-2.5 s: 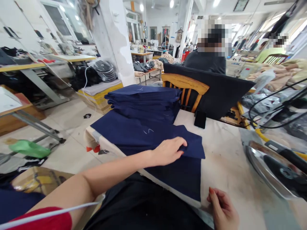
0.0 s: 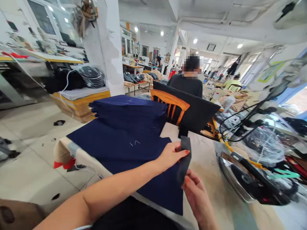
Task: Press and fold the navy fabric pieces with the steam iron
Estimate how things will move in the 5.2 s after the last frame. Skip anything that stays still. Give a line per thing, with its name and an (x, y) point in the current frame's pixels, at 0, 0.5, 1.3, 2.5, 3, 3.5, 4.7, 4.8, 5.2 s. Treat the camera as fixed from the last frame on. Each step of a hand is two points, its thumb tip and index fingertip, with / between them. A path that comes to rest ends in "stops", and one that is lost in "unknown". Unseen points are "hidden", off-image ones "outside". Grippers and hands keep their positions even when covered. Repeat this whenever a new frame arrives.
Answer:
dark interfacing strip: (184, 160) (159, 160) (167, 159) (171, 197) (164, 221) (165, 211) (160, 195) (158, 195) (158, 195)
left hand: (193, 153)/(191, 154) (148, 149)/(146, 148) (164, 160)/(162, 162) (176, 204)/(172, 196) (161, 208)/(161, 209) (154, 187)/(151, 189) (141, 171)/(144, 165) (149, 162)/(152, 160) (161, 142)/(161, 142)

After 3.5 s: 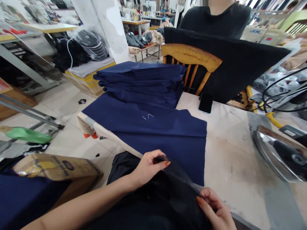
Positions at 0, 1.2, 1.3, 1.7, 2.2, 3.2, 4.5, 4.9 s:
navy fabric piece with notched edge: hidden hidden hidden (148, 103) (150, 123) (149, 129) stops
dark interfacing strip: (181, 179) (176, 164) (173, 164) (173, 164) (173, 164) hidden hidden hidden
dark interfacing strip: hidden hidden hidden hidden hidden (216, 180) (177, 164) (175, 162)
left hand: (170, 162)/(166, 163) (154, 143)/(158, 138) (163, 135)/(166, 133) (175, 114)/(176, 114) (184, 122)/(186, 122) (208, 190)/(207, 187) (159, 154)/(163, 152) (160, 140)/(164, 140)
right hand: (199, 198)/(200, 202) (197, 167)/(205, 170) (196, 167)/(204, 170) (196, 168)/(202, 170) (199, 169)/(203, 166) (252, 169)/(232, 159) (198, 170)/(210, 160) (197, 169)/(214, 160)

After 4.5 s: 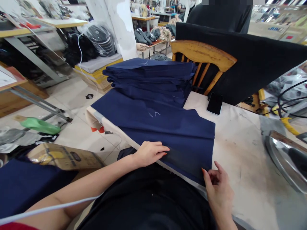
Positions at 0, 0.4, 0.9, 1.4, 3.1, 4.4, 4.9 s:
navy fabric piece with notched edge: hidden hidden (152, 102) (156, 122) (156, 127) stops
dark interfacing strip: hidden hidden hidden hidden (238, 204) (209, 167) (223, 163)
left hand: (165, 152)/(170, 150) (167, 138)/(171, 139) (183, 114)/(184, 114) (195, 148)/(198, 147) (224, 204)/(231, 185) (203, 160)/(201, 156) (195, 148)/(191, 152)
right hand: (205, 171)/(217, 162) (204, 171)/(222, 162) (204, 172)/(219, 163) (206, 171)/(218, 162) (255, 217)/(251, 221) (214, 161)/(217, 171) unknown

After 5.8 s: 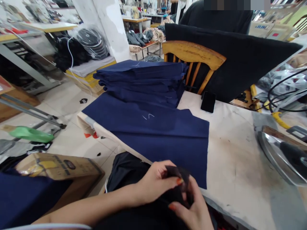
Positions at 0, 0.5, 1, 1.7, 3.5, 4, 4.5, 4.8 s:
navy fabric piece with straight edge: hidden hidden hidden hidden (148, 106) (153, 131) stops
dark interfacing strip: (181, 180) (179, 181) (180, 184) (181, 166) (181, 168) hidden hidden hidden
left hand: (182, 180)/(180, 178) (176, 159)/(173, 163) (176, 161)/(179, 162) (159, 153)/(162, 147) (177, 112)/(179, 110) (184, 171)/(191, 171) (199, 213)/(205, 194) (202, 196)/(198, 193)
right hand: (173, 198)/(176, 186) (190, 206)/(189, 193) (191, 205)/(182, 187) (202, 172)/(207, 180) unknown

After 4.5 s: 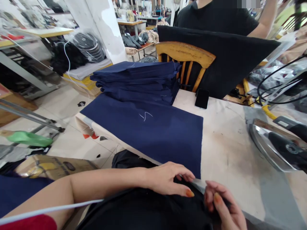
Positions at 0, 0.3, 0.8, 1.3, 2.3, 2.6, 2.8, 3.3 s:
dark interfacing strip: hidden (202, 175) (198, 162) (187, 149) (166, 152) (165, 153) (171, 167) (175, 157)
left hand: (190, 197)/(197, 181) (192, 182)/(190, 180) (182, 160)/(187, 151) (171, 143)/(171, 139) (170, 152)/(181, 153) (155, 135)/(162, 132) (153, 152)/(160, 147) (156, 148)/(160, 139)
right hand: (214, 194)/(208, 186) (215, 169)/(212, 160) (201, 168)/(202, 165) (214, 158)/(219, 157) (163, 161)/(163, 153) (180, 169)/(181, 174) (195, 182)/(198, 184) (197, 163)/(200, 170)

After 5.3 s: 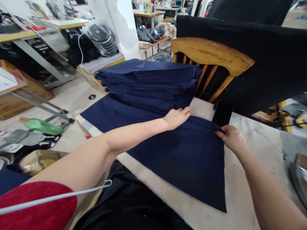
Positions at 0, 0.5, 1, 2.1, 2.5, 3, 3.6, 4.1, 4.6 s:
steam iron: (300, 182) (300, 182) (227, 189) (238, 197) (192, 173) (203, 176) (199, 190) (194, 179) (243, 200)
navy fabric piece with straight edge: (161, 144) (158, 133) stops
left hand: (183, 116)/(187, 115) (161, 183)/(174, 180) (164, 206)/(176, 178) (155, 198)/(165, 167) (134, 172)/(140, 146) (133, 174)/(140, 146) (132, 175)/(140, 146) (133, 174)/(140, 146) (134, 173)/(141, 144)

